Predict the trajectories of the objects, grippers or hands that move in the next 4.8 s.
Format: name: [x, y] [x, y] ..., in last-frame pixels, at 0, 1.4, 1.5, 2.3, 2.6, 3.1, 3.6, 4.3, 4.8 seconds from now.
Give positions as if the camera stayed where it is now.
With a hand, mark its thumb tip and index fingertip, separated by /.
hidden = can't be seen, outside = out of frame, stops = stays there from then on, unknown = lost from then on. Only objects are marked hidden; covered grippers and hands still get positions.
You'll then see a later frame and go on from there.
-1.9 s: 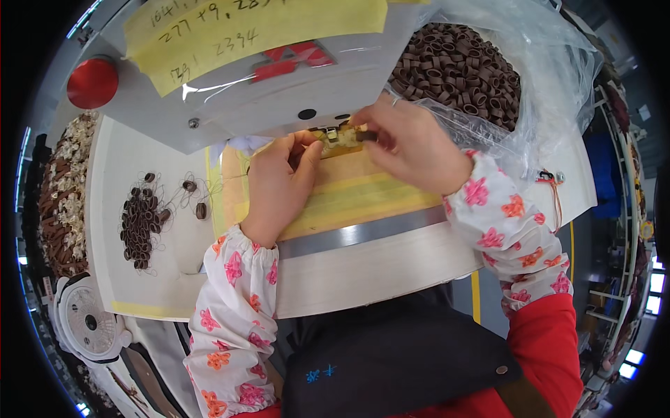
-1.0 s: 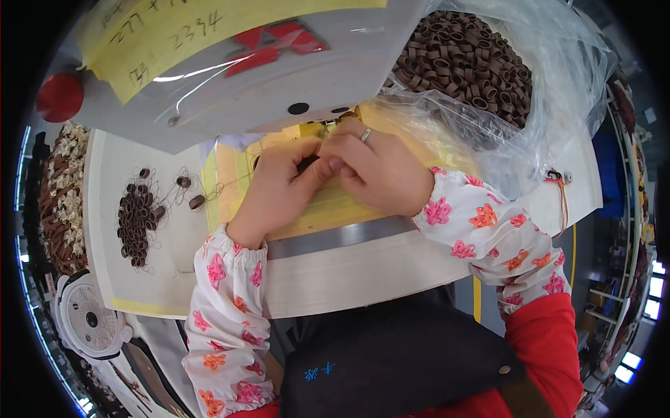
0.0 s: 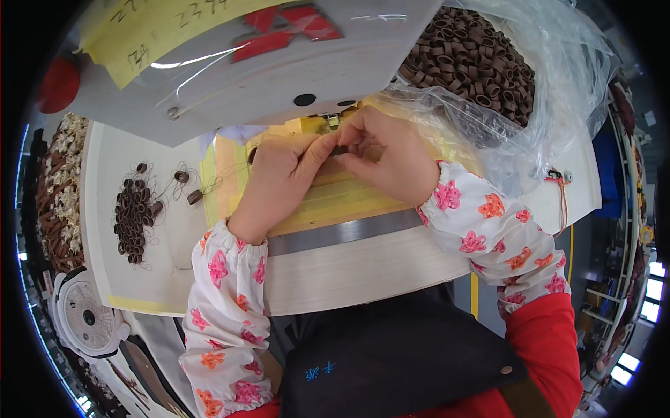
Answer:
small brown leather loop: [339, 150] [333, 117] [330, 117] [326, 117] [332, 142] [345, 196] [322, 144] [333, 122] hidden
left hand: [334, 154]/[326, 150] [324, 122]/[312, 130] [321, 123]/[310, 131] [319, 124]/[306, 126] [335, 165]/[339, 156] [330, 153]/[333, 154] [327, 152]/[328, 134] [326, 129]/[308, 138] [329, 123]/[310, 137]
right hand: [344, 157]/[346, 140] [346, 118]/[354, 114] [346, 117]/[353, 114] [344, 120]/[354, 115] [341, 138]/[350, 131] [341, 199]/[337, 185] [337, 140]/[347, 135] [351, 124]/[352, 119] [349, 121]/[354, 114]

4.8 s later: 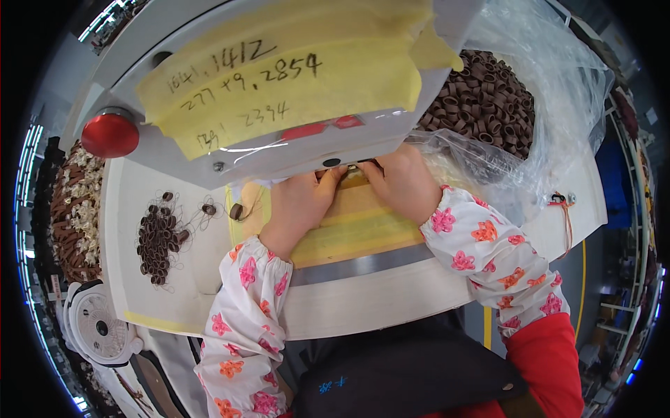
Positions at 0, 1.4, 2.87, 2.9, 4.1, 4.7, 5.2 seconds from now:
small brown leather loop: hidden hidden [444, 93] [432, 97] [365, 186] [371, 181] [348, 196]
left hand: [346, 165]/[328, 176] [342, 165]/[326, 175] [336, 170]/[329, 163] [334, 170]/[327, 165] [362, 199]/[354, 193] stops
right hand: [364, 163]/[368, 156] [359, 164]/[367, 155] [441, 101]/[441, 88] [428, 110]/[430, 96] [376, 194]/[371, 188] [377, 195]/[375, 173] [368, 205]/[358, 190]

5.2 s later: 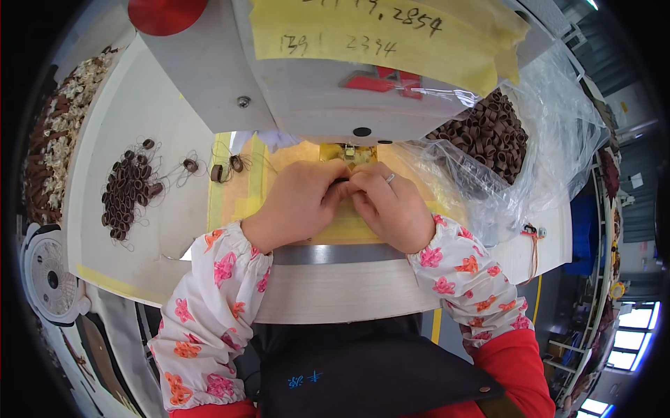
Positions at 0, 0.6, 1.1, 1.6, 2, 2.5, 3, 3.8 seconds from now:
small brown leather loop: [341, 182] [348, 153] [349, 150] [349, 149] [344, 149] [343, 145] [342, 155] [339, 173]
left hand: [352, 187]/[345, 181] [338, 161]/[327, 152] [341, 155]/[325, 150] [346, 153]/[325, 154] [341, 153]/[321, 153] [338, 149]/[320, 153] [351, 200]/[351, 196] [332, 182]/[334, 169]
right hand: [359, 195]/[355, 177] [357, 159]/[362, 151] [361, 152]/[365, 147] [363, 150]/[367, 148] [360, 152]/[367, 151] [359, 150]/[365, 147] [346, 175]/[352, 170] [345, 177]/[357, 175]

